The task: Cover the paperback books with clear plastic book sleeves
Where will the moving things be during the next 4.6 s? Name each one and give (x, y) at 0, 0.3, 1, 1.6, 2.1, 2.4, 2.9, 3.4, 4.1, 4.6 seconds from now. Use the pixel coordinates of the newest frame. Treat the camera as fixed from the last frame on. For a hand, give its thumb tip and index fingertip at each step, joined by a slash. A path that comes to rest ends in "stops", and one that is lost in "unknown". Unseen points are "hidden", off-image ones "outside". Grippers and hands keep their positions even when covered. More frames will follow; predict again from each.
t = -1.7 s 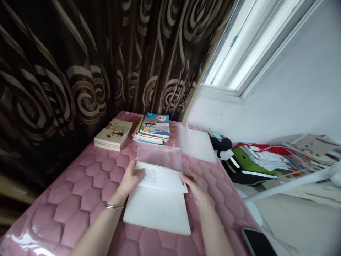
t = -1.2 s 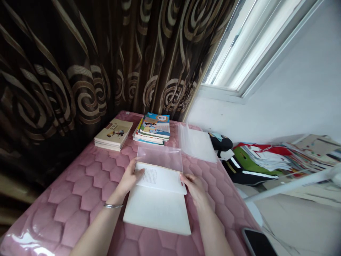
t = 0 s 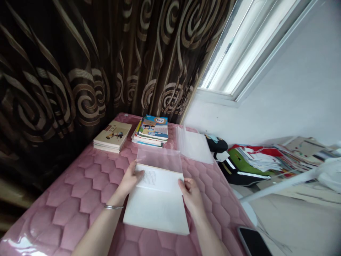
left hand: (145, 172)/(142, 161) (145, 172)/(144, 159) (144, 173)/(144, 161) (146, 171)/(142, 162) (146, 170)/(140, 162) (144, 170)/(140, 163) (143, 167)/(139, 163) (141, 168)/(138, 173) stops

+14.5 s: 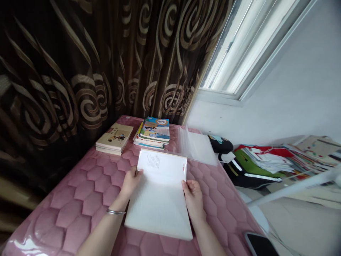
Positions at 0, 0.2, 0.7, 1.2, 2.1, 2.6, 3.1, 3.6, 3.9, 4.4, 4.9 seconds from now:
clear plastic book sleeve: (163, 156) (163, 156) (163, 157) (164, 158) (165, 158) (164, 159) (159, 162) (159, 166) (160, 166) (159, 165) (157, 166)
left hand: (142, 169)/(139, 174) (143, 169)/(141, 172) (143, 170)/(143, 171) (142, 170)/(139, 175) (143, 171)/(143, 171) (141, 171)/(141, 173) (141, 170)/(135, 166) (140, 172)/(137, 166) (152, 178)/(156, 170) (161, 181)/(159, 170) (147, 176)/(144, 167)
right hand: (183, 180)/(184, 183) (182, 180)/(181, 182) (183, 180)/(180, 183) (182, 181)/(180, 186) (183, 180)/(180, 184) (181, 177)/(181, 184) (178, 172)/(177, 179) (178, 171)/(178, 179) (178, 172)/(177, 179) (169, 174)/(167, 169) (160, 174)/(164, 166)

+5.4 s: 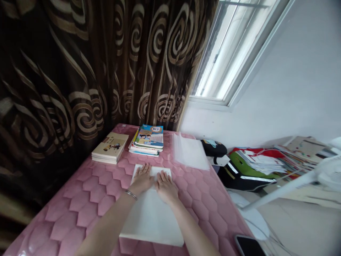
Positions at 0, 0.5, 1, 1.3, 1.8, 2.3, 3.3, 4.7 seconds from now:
left hand: (152, 177)/(151, 167) (150, 180)/(151, 168) (145, 174)/(142, 165) (140, 172)/(139, 163) (150, 176)/(149, 166) (148, 177)/(150, 167) (145, 175)/(145, 166) (144, 189)/(146, 182)
right hand: (156, 182)/(158, 174) (145, 172)/(147, 166) (159, 174)/(164, 168) (158, 175)/(164, 168) (159, 175)/(164, 168) (146, 172)/(150, 167) (159, 174)/(165, 168) (160, 177)/(165, 170)

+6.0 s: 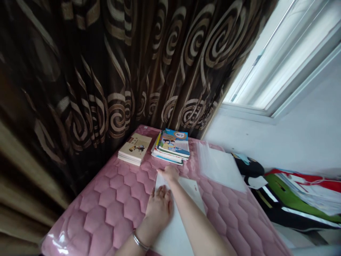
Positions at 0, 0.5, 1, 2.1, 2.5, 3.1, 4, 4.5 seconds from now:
open white paperback book: (175, 211) (176, 217) (176, 216) (176, 214) (177, 213) (180, 218) (175, 213) (176, 213)
left hand: (170, 200)/(170, 191) (170, 200)/(170, 195) (169, 200)/(170, 193) (169, 200)/(170, 193) (169, 200)/(170, 193) (170, 200)/(170, 194) (206, 217)/(200, 201) (206, 218)/(201, 203)
right hand: (158, 169)/(165, 171) (156, 184)/(162, 179) (155, 174)/(163, 174) (154, 179)/(161, 178) (157, 169)/(163, 171) (180, 193)/(182, 195) (196, 196)/(198, 197) (194, 181)/(198, 186)

